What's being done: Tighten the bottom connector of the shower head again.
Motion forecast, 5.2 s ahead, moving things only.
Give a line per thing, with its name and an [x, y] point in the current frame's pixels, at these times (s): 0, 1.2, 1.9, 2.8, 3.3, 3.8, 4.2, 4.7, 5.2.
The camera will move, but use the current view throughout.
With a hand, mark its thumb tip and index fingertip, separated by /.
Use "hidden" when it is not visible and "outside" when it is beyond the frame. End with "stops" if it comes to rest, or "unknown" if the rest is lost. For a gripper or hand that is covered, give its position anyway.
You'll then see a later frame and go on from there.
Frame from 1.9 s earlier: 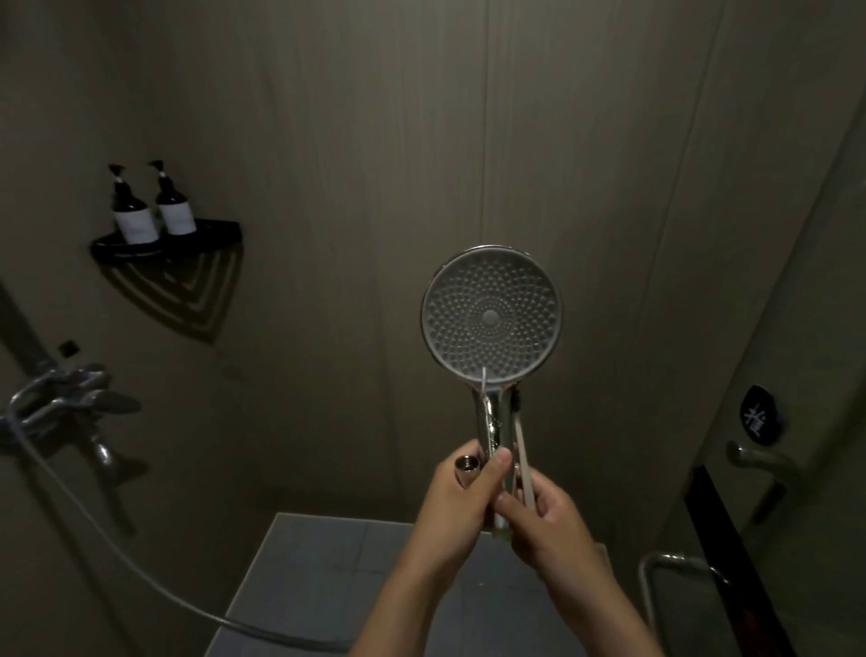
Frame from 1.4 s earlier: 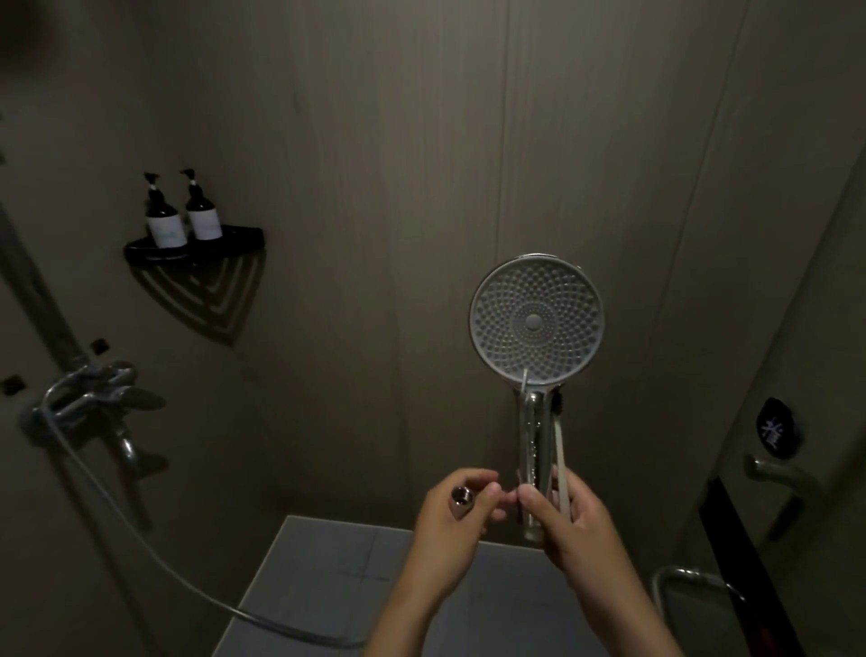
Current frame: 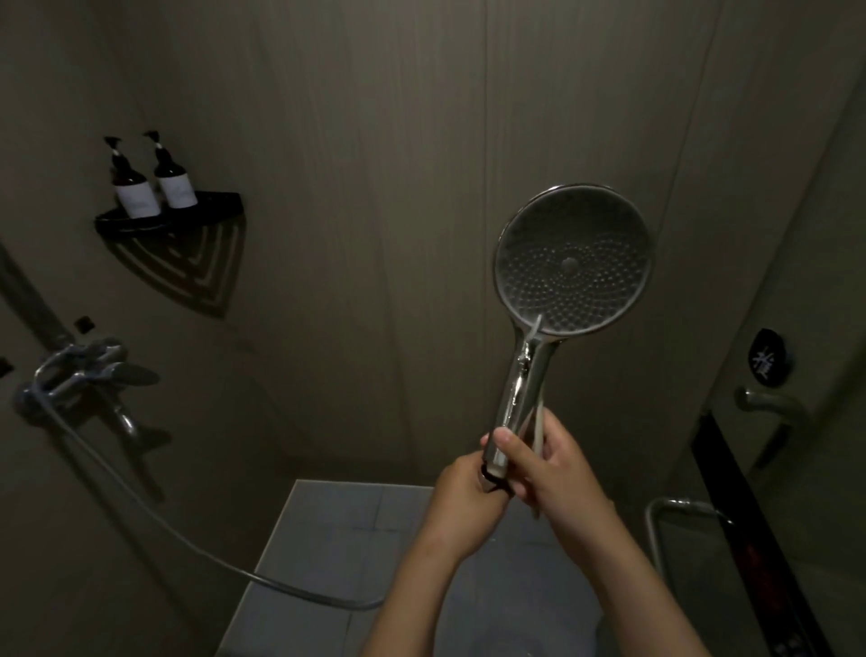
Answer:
chrome handheld shower head: [563, 287] [634, 329] [657, 342] [664, 347] [662, 346] [654, 335] [657, 339] [635, 346] [642, 343]
white toothbrush with black bristles: [540, 423] [553, 380] [561, 386] [572, 391] [574, 391] [578, 385] [578, 388] [569, 395] [570, 394]
metal shower hose with connector: [264, 581] [259, 583] [255, 585] [258, 581] [261, 583] [266, 577] [269, 564] [264, 588] [266, 574]
left hand: [509, 483]/[527, 490] [524, 489]/[532, 469] [517, 485]/[499, 479] [514, 487]/[505, 471] [530, 495]/[520, 493] [527, 482]/[522, 478] [530, 482]/[521, 473] [536, 499]/[526, 500] [527, 496]/[519, 485]
right hand: [494, 428]/[498, 430] [502, 439]/[515, 443] [509, 440]/[514, 450] [518, 440]/[528, 444] [520, 442]/[528, 446] [520, 438]/[537, 441] [525, 438]/[538, 441] [517, 449]/[535, 454] [519, 443]/[537, 447]

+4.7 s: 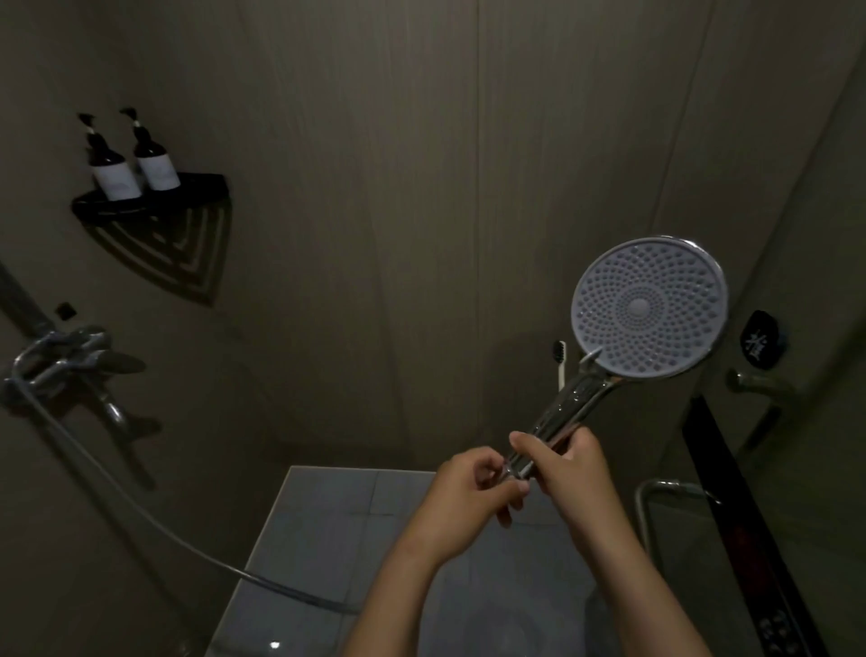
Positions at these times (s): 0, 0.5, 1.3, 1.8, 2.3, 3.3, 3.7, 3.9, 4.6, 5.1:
chrome handheld shower head: [629, 329] [636, 326] [635, 327] [634, 327] [622, 325] [678, 328] [671, 325] [627, 315] stops
white toothbrush with black bristles: [562, 379] [562, 379] [565, 380] [561, 378] [556, 379] [582, 373] [587, 373] [560, 374] [566, 368] [554, 372]
metal shower hose with connector: [250, 577] [252, 563] [249, 580] [254, 556] [250, 578] [255, 570] [258, 568] [262, 558] [250, 599] [268, 541]
left hand: [528, 485]/[517, 485] [519, 481]/[511, 471] [517, 486]/[519, 490] [519, 494]/[504, 472] [526, 491]/[523, 493] [526, 477]/[518, 474] [534, 483]/[512, 474] [534, 494]/[536, 503] [540, 484]/[535, 502] [540, 492]/[554, 511]
right hand: [509, 435]/[527, 439] [511, 429]/[529, 433] [510, 432]/[528, 441] [506, 430]/[523, 439] [505, 436]/[522, 439] [524, 420]/[534, 422] [528, 421]/[547, 427] [514, 432]/[532, 434] [518, 423]/[540, 429] [512, 425]/[523, 423]

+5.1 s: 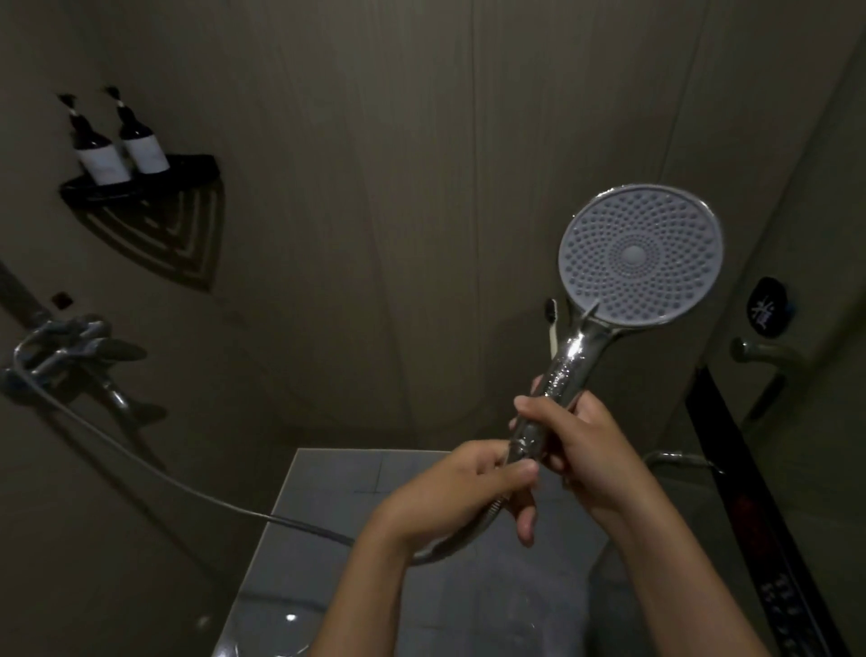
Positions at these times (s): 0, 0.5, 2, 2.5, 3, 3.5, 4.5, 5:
chrome handheld shower head: [624, 279] [649, 261] [632, 270] [615, 268] [560, 264] [413, 237] [223, 228] [226, 220]
white toothbrush with black bristles: [553, 344] [563, 329] [556, 339] [544, 340] [501, 336] [407, 371] [261, 287] [259, 262]
metal shower hose with connector: [268, 517] [242, 608] [259, 535] [246, 545] [213, 565] [169, 507] [165, 430] [193, 375]
left hand: [540, 464]/[554, 482] [541, 456]/[541, 477] [544, 464]/[526, 494] [534, 461]/[514, 489] [501, 458]/[501, 425] [383, 412]/[399, 404] [248, 330]/[280, 346] [256, 297]/[275, 308]
right hand: [511, 399]/[522, 397] [518, 392]/[528, 384] [510, 398]/[525, 397] [501, 400]/[518, 403] [455, 397]/[477, 402] [352, 372]/[370, 371] [240, 302]/[233, 325] [236, 284]/[247, 287]

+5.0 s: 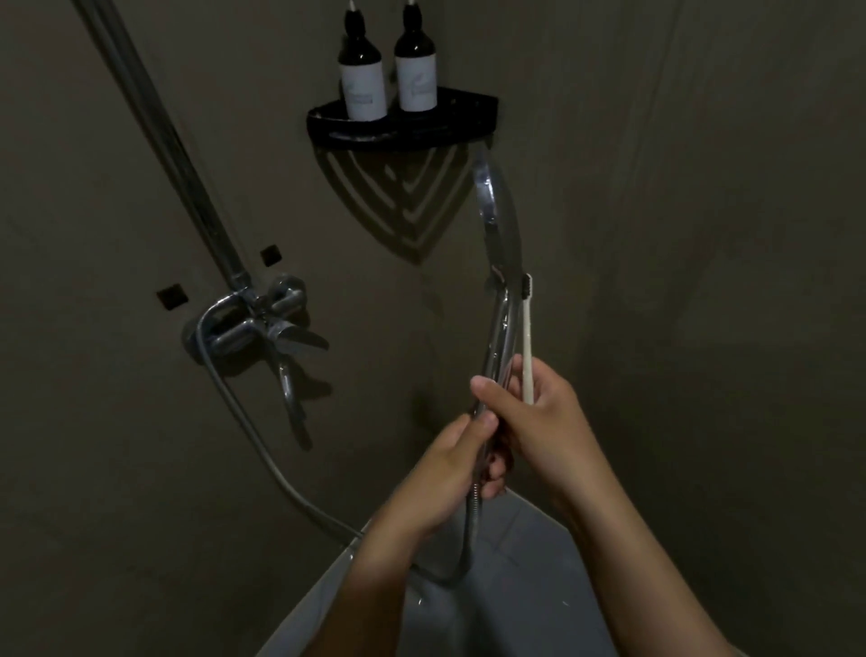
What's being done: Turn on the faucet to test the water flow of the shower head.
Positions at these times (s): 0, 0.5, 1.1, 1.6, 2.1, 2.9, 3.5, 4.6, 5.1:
chrome handheld shower head: [501, 247] [399, 230] [342, 224] [344, 226] [336, 227] [335, 225] [322, 226] [338, 228] [346, 230]
white toothbrush with black bristles: [528, 347] [429, 304] [365, 293] [363, 296] [358, 295] [358, 293] [346, 294] [356, 298] [363, 301]
metal shower hose with connector: [349, 532] [325, 483] [243, 444] [228, 448] [234, 444] [230, 446] [222, 448] [225, 448] [226, 455]
left hand: [496, 410]/[516, 434] [400, 359]/[416, 350] [248, 301]/[280, 298] [264, 300]/[270, 290] [269, 291]/[272, 289] [264, 299]/[278, 295] [271, 291]/[290, 294] [264, 309]/[285, 292] unknown
right hand: [472, 378]/[486, 382] [389, 334]/[399, 336] [325, 315]/[341, 328] [323, 314]/[338, 325] [322, 318]/[332, 327] [324, 315]/[333, 326] [306, 315]/[322, 329] [320, 320]/[331, 334] [324, 321]/[338, 335]

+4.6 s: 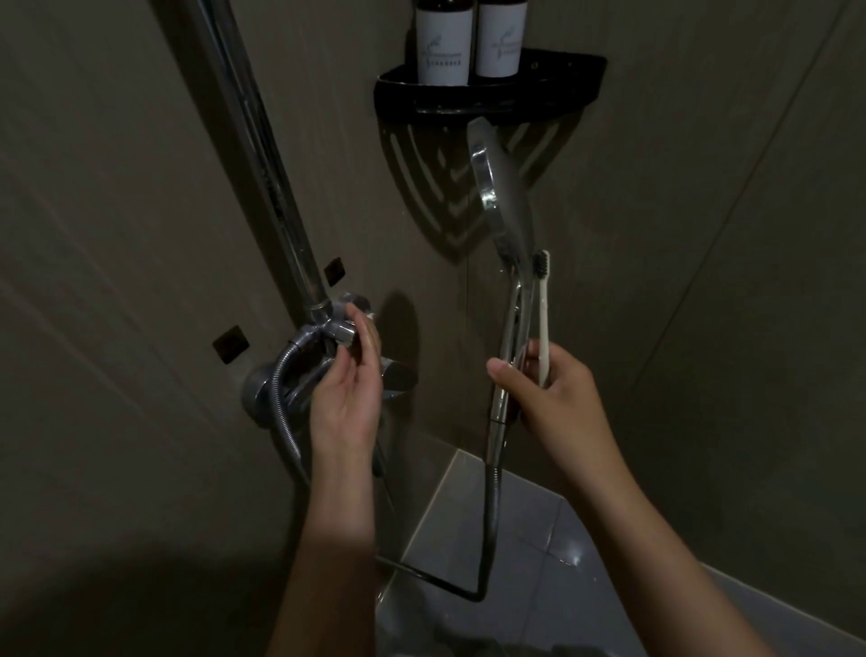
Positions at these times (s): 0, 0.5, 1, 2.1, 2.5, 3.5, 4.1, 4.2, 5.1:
chrome handheld shower head: [509, 230] [520, 232] [524, 230] [532, 240] [544, 238] [550, 247] [535, 253] [532, 254] [519, 266]
white toothbrush with black bristles: [544, 325] [554, 327] [557, 325] [565, 336] [576, 332] [582, 340] [570, 341] [569, 344] [557, 352]
metal shower hose with connector: [409, 572] [413, 582] [413, 567] [413, 582] [423, 578] [431, 606] [416, 589] [414, 591] [406, 597]
right hand: [491, 360]/[508, 377] [500, 361]/[514, 377] [501, 355]/[516, 373] [513, 365]/[525, 382] [520, 364]/[536, 383] [523, 371]/[538, 388] [515, 369]/[525, 383] [512, 372]/[525, 386] [502, 380]/[520, 399]

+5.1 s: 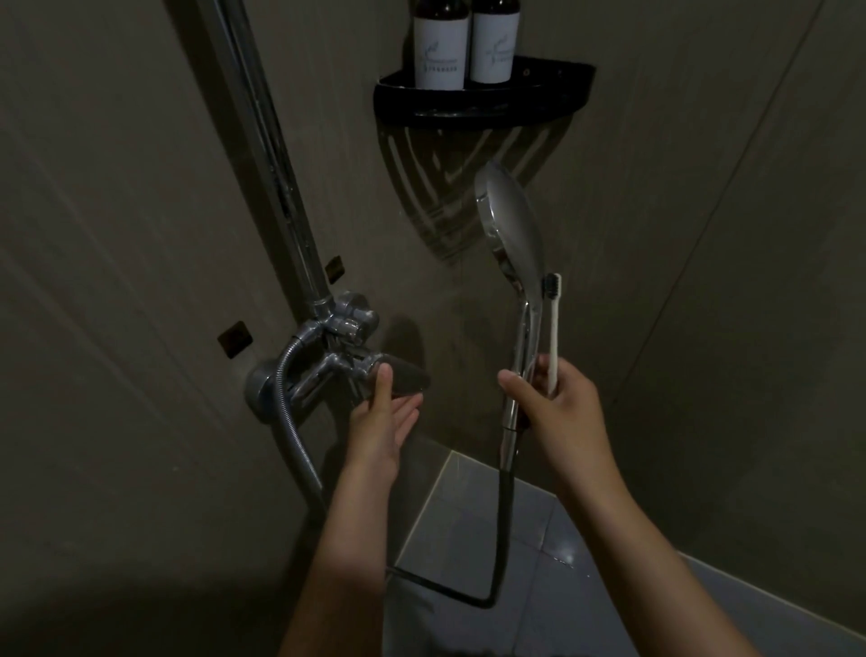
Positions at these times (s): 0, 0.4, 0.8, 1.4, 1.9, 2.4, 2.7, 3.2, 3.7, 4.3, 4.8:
chrome handheld shower head: [517, 260] [526, 264] [544, 272] [580, 272] [544, 282] [668, 306] outside outside hidden hidden outside
white toothbrush with black bristles: [553, 341] [560, 349] [578, 354] [610, 358] [587, 376] [714, 417] outside outside hidden hidden hidden
metal shower hose with connector: [413, 577] [416, 590] [446, 596] [460, 595] [450, 606] outside outside outside outside outside outside
left hand: [392, 366]/[404, 385] [452, 373]/[469, 382] [529, 394]/[538, 385] [564, 443]/[580, 388] [551, 466]/[570, 405] [657, 510]/[689, 450] outside outside unknown
right hand: [502, 369]/[519, 387] [507, 378]/[524, 390] [526, 384]/[535, 396] [555, 388]/[558, 386] [537, 416]/[540, 403] [642, 452]/[652, 435] [859, 535]/outside outside unknown

